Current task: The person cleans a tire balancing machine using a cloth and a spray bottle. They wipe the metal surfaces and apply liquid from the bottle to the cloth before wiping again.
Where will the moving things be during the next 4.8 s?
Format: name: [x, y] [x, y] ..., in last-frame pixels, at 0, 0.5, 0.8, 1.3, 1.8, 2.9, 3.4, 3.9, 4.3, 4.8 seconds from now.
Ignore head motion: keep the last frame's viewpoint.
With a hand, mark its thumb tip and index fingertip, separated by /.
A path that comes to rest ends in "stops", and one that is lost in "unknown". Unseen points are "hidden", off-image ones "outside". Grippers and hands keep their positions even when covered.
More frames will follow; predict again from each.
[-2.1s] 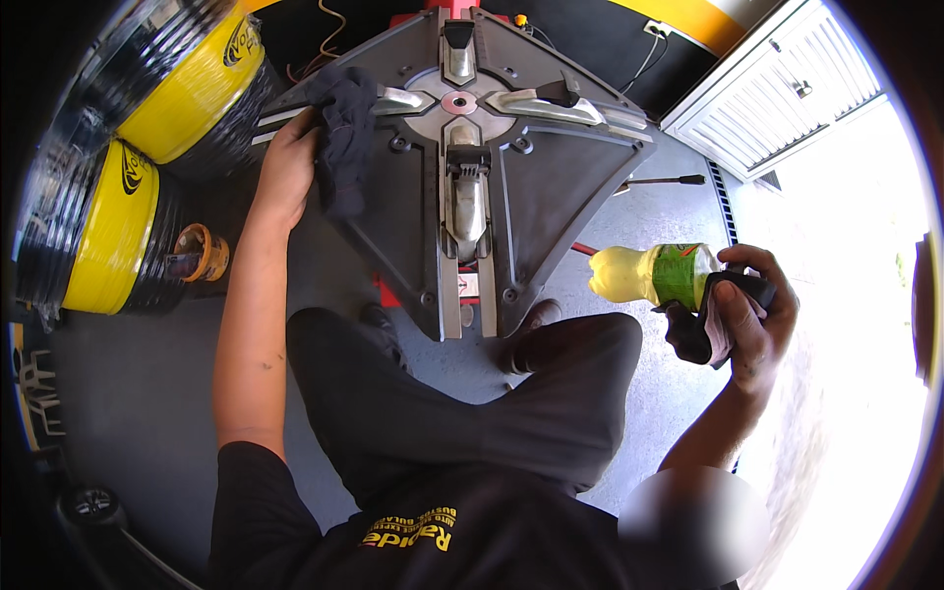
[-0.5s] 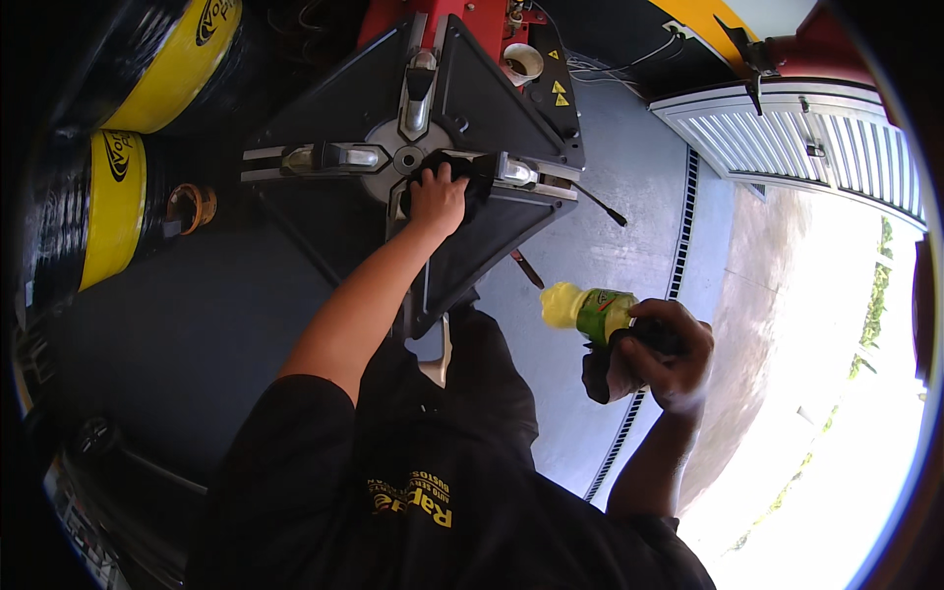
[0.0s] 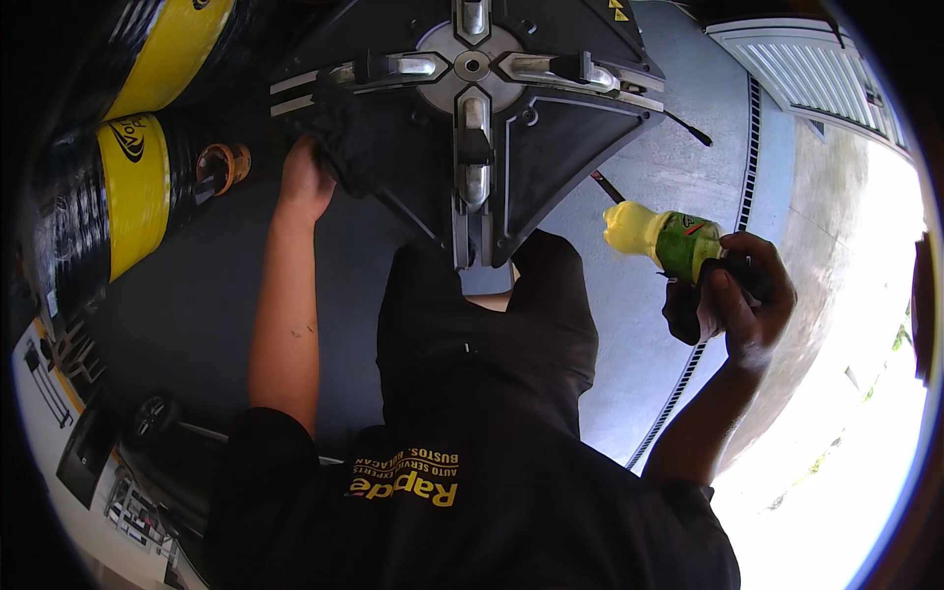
dark navy cloth: [342, 136] [275, 147] [288, 258] [280, 312] [297, 306] [347, 218] [349, 212] [351, 219] [351, 226] hidden
green-labelled bottle of yellow liquid: [667, 240] [573, 205] [577, 327] [592, 386] [619, 358] [597, 204] [584, 189] [587, 169] stops
faded pink rag: [693, 310] [615, 248] [597, 365] [609, 418] [631, 394] [620, 223] [604, 202] [612, 180] stops
black sanding pad: [733, 276] [654, 264] [639, 354] [652, 406] [666, 383] [653, 211] [634, 189] [643, 174] stops
left hand: [322, 123]/[337, 107] [287, 183]/[279, 141] [266, 290]/[273, 247] [262, 357]/[257, 319] [291, 338]/[289, 295] [338, 237]/[336, 206] [337, 233]/[337, 203] [335, 240]/[340, 210] [331, 252]/[341, 221] unknown
right hand: [715, 272]/[726, 240] [664, 220]/[667, 182] [636, 335]/[643, 308] [657, 405]/[667, 376] [672, 373]/[683, 349] [643, 188]/[644, 172] [623, 164]/[628, 146] [636, 143]/[630, 125] [634, 140]/[625, 122] [639, 139]/[634, 120]

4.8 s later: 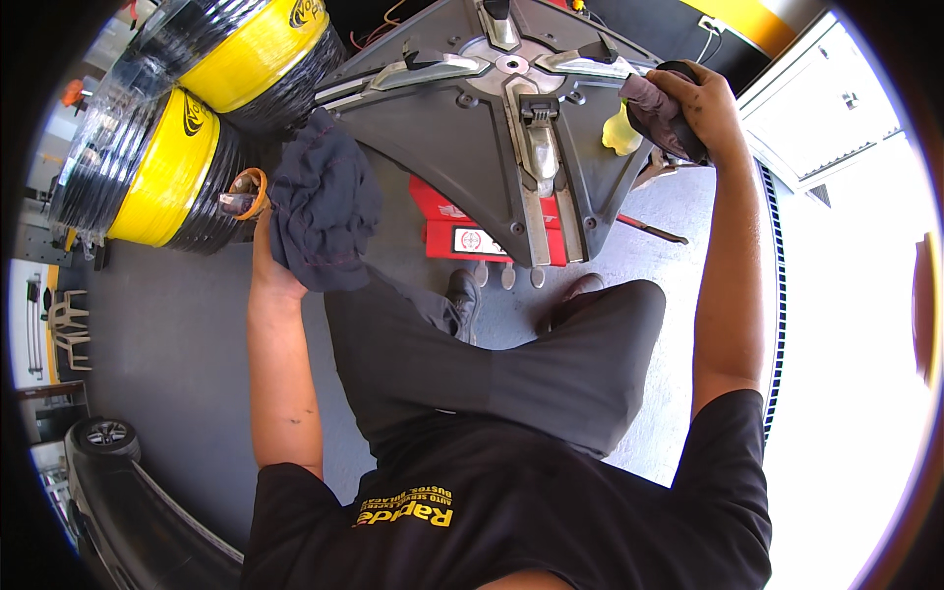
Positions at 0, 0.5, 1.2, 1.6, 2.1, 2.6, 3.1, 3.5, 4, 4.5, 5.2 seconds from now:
dark navy cloth: hidden hidden [357, 142] [437, 107] [428, 114] [367, 118] [367, 118] [367, 118] hidden hidden hidden
green-labelled bottle of yellow liquid: [625, 130] [632, 126] [616, 135] [610, 134] [622, 117] [622, 117] [622, 117] [624, 106] [582, 154] [592, 132] [589, 127]
faded pink rag: [653, 112] [662, 109] [650, 128] [651, 135] [644, 267] [455, 215] [418, 148] stops
black sanding pad: [686, 127] [698, 128] [686, 139] [688, 147] [681, 230] [555, 300] [532, 228] [445, 81] [426, 104] [426, 113] [432, 111]
right hand: [662, 81]/[650, 69] [674, 79]/[663, 65] [647, 88]/[647, 83] [646, 93]/[647, 81] [678, 185]/[665, 185] [555, 212]/[555, 210] [561, 150]/[574, 157] [588, 113]/[649, 93] [575, 181]/[574, 114] [582, 153]/[589, 92] [583, 158]/[590, 89]

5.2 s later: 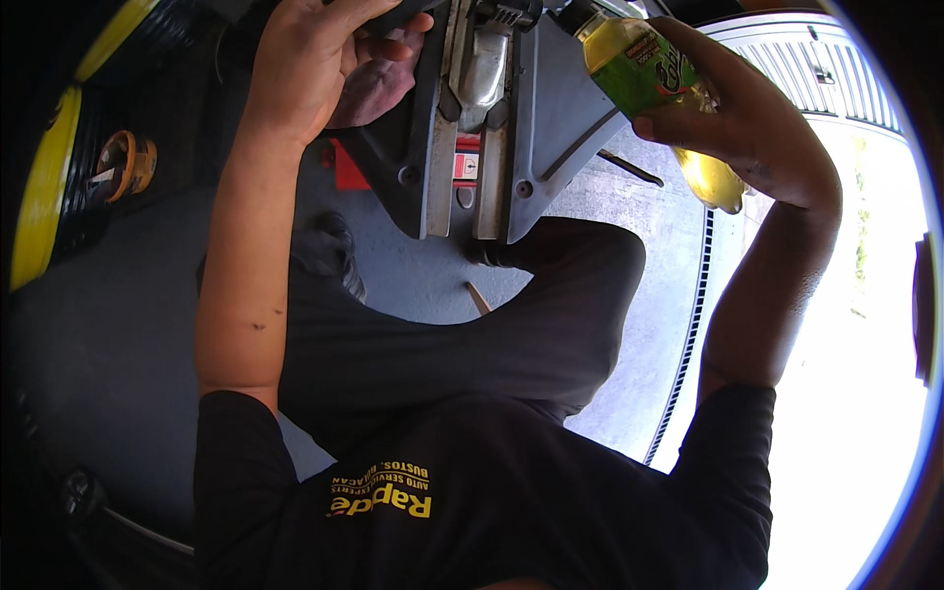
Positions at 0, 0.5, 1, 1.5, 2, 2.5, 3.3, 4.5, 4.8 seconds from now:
green-labelled bottle of yellow liquid: [652, 88] [656, 71] [612, 20] [632, 6] [652, 11] [585, 74] [587, 43] [640, 16] [640, 40]
black sanding pad: [395, 15] [388, 15] [341, 6] [310, 12] [313, 10] [310, 18] [312, 17] outside outside
right hand: [639, 129]/[641, 30] [642, 104]/[637, 28] [586, 60]/outside outside outside [575, 124]/outside [556, 113]/[590, 8] outside [614, 63]/[607, 26]

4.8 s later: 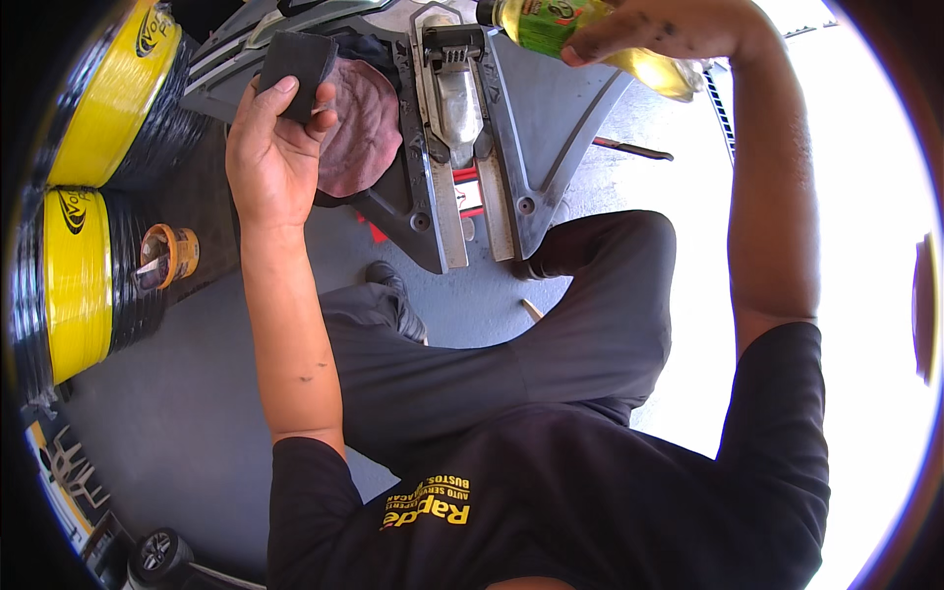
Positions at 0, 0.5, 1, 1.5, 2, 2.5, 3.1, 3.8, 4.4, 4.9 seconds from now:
green-labelled bottle of yellow liquid: [587, 32] [615, 64] [609, 127] [616, 101] [589, 46] [557, 51] [583, 43] [579, 131] [563, 174] [551, 118]
black sanding pad: [297, 74] [298, 71] [304, 74] [364, 109] [423, 149] [427, 176] [427, 186] [447, 233] [429, 204] [459, 225]
left hand: [282, 85]/[293, 68] [282, 82]/[293, 66] [285, 85]/[294, 64] [402, 119]/[431, 74] [430, 195]/[462, 146] [435, 219]/[465, 155] [458, 229]/[478, 178] [457, 269]/[493, 224] [422, 224]/[446, 178] [452, 259]/[482, 208]
right hand: [571, 64]/[559, 28] [613, 142]/[590, 38] [612, 189]/[581, 80] [613, 135]/[581, 38] [569, 41]/outside [544, 14]/outside [574, 71]/outside [599, 169]/[554, 91] [595, 183]/[536, 129] [584, 146]/[535, 79]

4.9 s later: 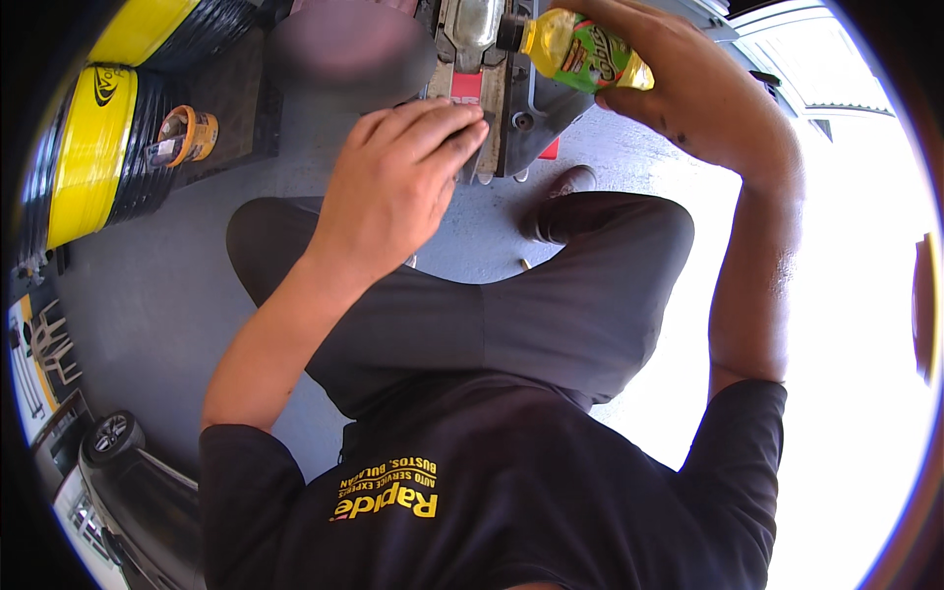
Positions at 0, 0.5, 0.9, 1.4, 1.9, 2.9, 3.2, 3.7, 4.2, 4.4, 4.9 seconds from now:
green-labelled bottle of yellow liquid: [581, 53] [614, 23] [645, 6] outside outside outside outside outside outside stops
black sanding pad: [454, 139] [457, 88] [434, 128] [418, 117] [451, 142] [437, 140] [455, 137] [482, 95] [443, 142] [467, 89] [449, 153]
left hand: [439, 174]/[483, 126] [476, 152]/[490, 100] [493, 199]/[484, 120] [489, 193]/[494, 101] [457, 192]/[491, 122] [438, 185]/[482, 126] [486, 181]/[490, 137] [500, 152]/[505, 107] [450, 193]/[483, 122] [459, 157]/[497, 85] [457, 191]/[478, 141]
right hand: [611, 91]/[572, 12] [615, 70]/outside outside outside outside outside outside outside outside [671, 25]/[719, 8] [611, 123]/[619, 82]

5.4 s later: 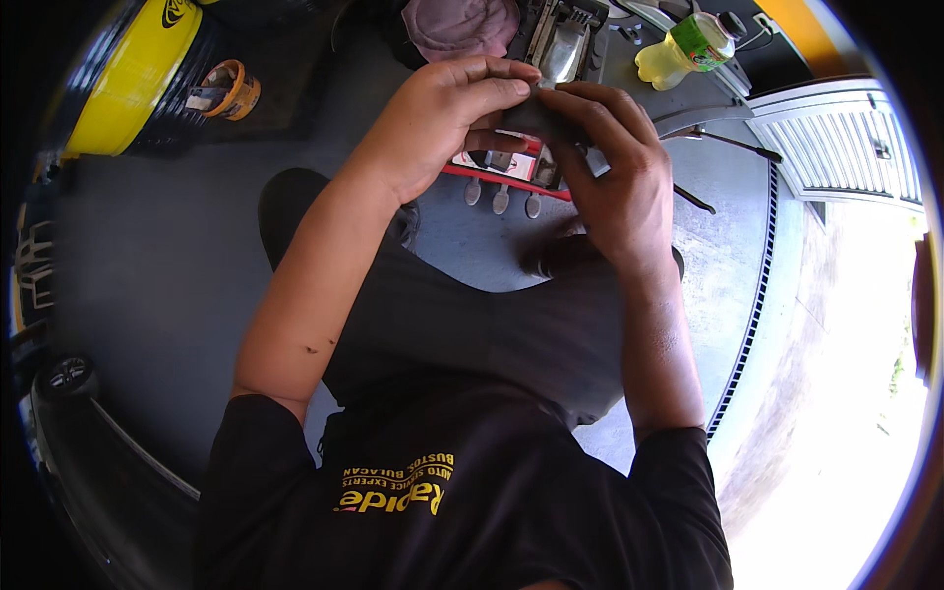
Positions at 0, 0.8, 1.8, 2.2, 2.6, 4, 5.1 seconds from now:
black sanding pad: [534, 115] [539, 84] [540, 73] [577, 54] [552, 71] [540, 85] [524, 101]
left hand: [518, 79]/[541, 72] [516, 33]/[531, 25] [508, 18]/[519, 12] [509, 27]/[522, 24] [503, 20]/[517, 13] [508, 15]/[515, 10] [492, 29]/[510, 20]
right hand: [549, 138]/[554, 96] [526, 94]/[545, 55] [525, 75]/[546, 49] [550, 56]/[579, 33] [532, 72]/[562, 61] [539, 74]/[549, 69] [523, 111]/[530, 104]

